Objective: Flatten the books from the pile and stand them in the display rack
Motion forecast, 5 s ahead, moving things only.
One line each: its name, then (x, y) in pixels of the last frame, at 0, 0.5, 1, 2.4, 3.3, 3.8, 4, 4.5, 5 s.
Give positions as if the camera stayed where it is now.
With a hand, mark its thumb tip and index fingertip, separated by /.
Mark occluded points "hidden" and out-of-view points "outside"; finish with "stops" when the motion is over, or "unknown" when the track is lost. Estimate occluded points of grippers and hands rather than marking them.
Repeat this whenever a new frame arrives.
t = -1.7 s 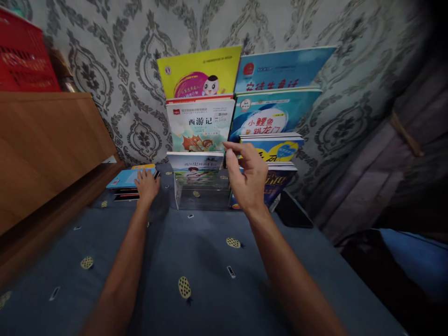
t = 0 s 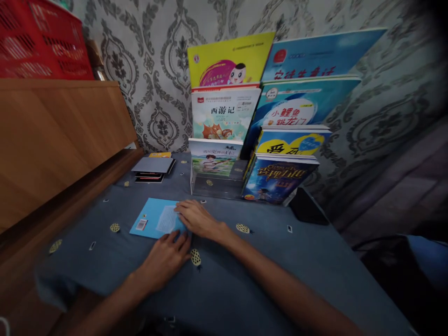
paperback with girl in straw hat on front and light blue back: (160, 219) (168, 220) (168, 220) (164, 228) (166, 227) (166, 228) (164, 228) (163, 234) (163, 254)
left hand: (186, 250)/(190, 238) (144, 214)/(156, 204) (139, 218)/(150, 211) (174, 218)/(182, 211) (179, 240)/(198, 234) (159, 269)/(184, 262) (161, 272)/(183, 265) (159, 294)/(170, 247) (140, 296)/(161, 277)
right hand: (177, 215)/(174, 215) (185, 228)/(176, 220) (185, 228)/(175, 221) (203, 221)/(196, 215) (203, 220)/(197, 214) (201, 223)/(193, 219) (196, 230)/(190, 224) (192, 258)/(186, 251) (193, 323)/(181, 308)

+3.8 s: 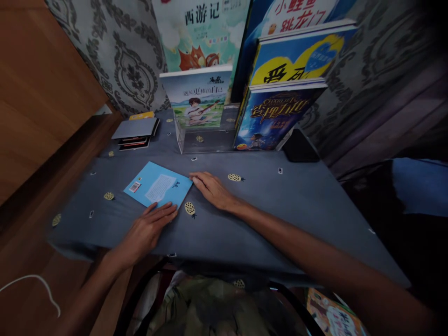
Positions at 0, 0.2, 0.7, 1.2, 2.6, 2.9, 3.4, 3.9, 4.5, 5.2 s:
paperback with girl in straw hat on front and light blue back: (159, 189) (157, 189) (158, 195) (160, 211) (205, 181) (212, 188) (211, 188) stops
left hand: (158, 223)/(180, 214) (160, 225)/(180, 216) (163, 241)/(165, 205) (146, 245)/(161, 228) (181, 133)/(184, 142) (187, 155)/(190, 153) (190, 168)/(194, 164) (202, 164)/(206, 163) (226, 162)/(234, 160) (225, 165)/(234, 164)
right hand: (192, 179)/(184, 177) (189, 186)/(182, 182) (187, 210)/(182, 205) (192, 255)/(181, 248) (225, 190)/(231, 197) (229, 189)/(237, 197) (234, 171)/(227, 164) (241, 165)/(236, 153) (243, 163)/(242, 147) (242, 162)/(242, 147)

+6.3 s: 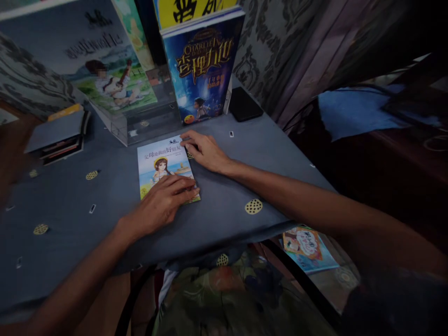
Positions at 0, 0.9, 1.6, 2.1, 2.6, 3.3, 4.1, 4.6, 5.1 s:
paperback with girl in straw hat on front and light blue back: (167, 173) (164, 176) (159, 175) (164, 176) (166, 175) (167, 184) (166, 183) (165, 184) (169, 183)
left hand: (182, 196)/(201, 194) (152, 234)/(171, 211) (140, 236)/(155, 218) (136, 237)/(155, 215) (140, 237)/(155, 214) (145, 210)/(144, 197) (165, 186)/(164, 178) (195, 187)/(190, 179) (193, 183)/(190, 178)
right hand: (185, 144)/(178, 140) (176, 172)/(172, 159) (149, 236)/(133, 216) (145, 177)/(135, 166) (170, 151)/(165, 143) (196, 149)/(190, 151) (193, 155)/(183, 155) (198, 143)/(196, 158) (202, 142)/(193, 155)

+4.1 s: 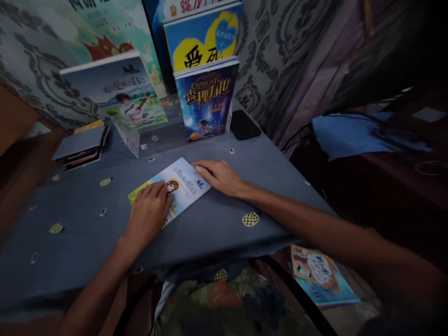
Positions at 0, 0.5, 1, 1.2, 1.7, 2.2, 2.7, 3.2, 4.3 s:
paperback with girl in straw hat on front and light blue back: (171, 192) (170, 192) (173, 192) (174, 192) (170, 191) (161, 189) stops
left hand: (169, 195)/(169, 188) (196, 197)/(192, 190) (194, 193)/(192, 188) (194, 193)/(192, 189) (192, 203)/(193, 189) (189, 197)/(185, 178) (167, 235)/(175, 203) (175, 218)/(177, 203) (173, 220)/(178, 204)
right hand: (195, 168)/(187, 168) (200, 158)/(198, 171) (203, 158)/(195, 168) (203, 157)/(196, 169) (201, 180)/(195, 185) (194, 165)/(186, 164) (193, 169)/(193, 167) (182, 165)/(179, 158) (185, 223)/(178, 219)

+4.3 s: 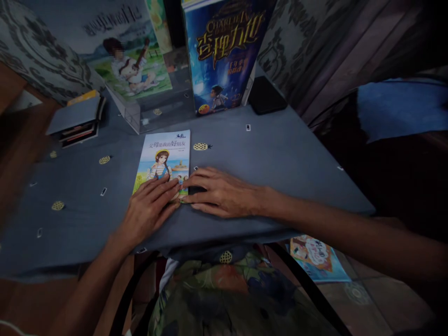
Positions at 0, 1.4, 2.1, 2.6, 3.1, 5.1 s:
paperback with girl in straw hat on front and light blue back: (162, 167) (165, 169) (166, 172) (161, 164) (148, 123) (99, 42)
left hand: (178, 203)/(184, 187) (180, 154)/(189, 141) (147, 149)/(149, 139) unknown
right hand: (192, 207)/(183, 203) (195, 191)/(187, 189) (187, 147)/(191, 143) (177, 136)/(181, 147) (171, 118)/(174, 127) (133, 11)/(123, 0)

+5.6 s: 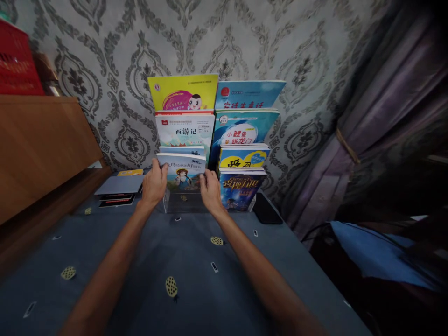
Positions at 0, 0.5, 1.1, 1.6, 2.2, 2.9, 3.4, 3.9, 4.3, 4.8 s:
right hand: (201, 175)/(197, 174) (204, 176)/(199, 171) (202, 176)/(198, 166) (200, 176)/(198, 164) (199, 176)/(198, 165) (201, 175)/(199, 163) (202, 174)/(199, 161) (201, 174)/(200, 157) (199, 174)/(202, 155) (192, 177)/(186, 163)

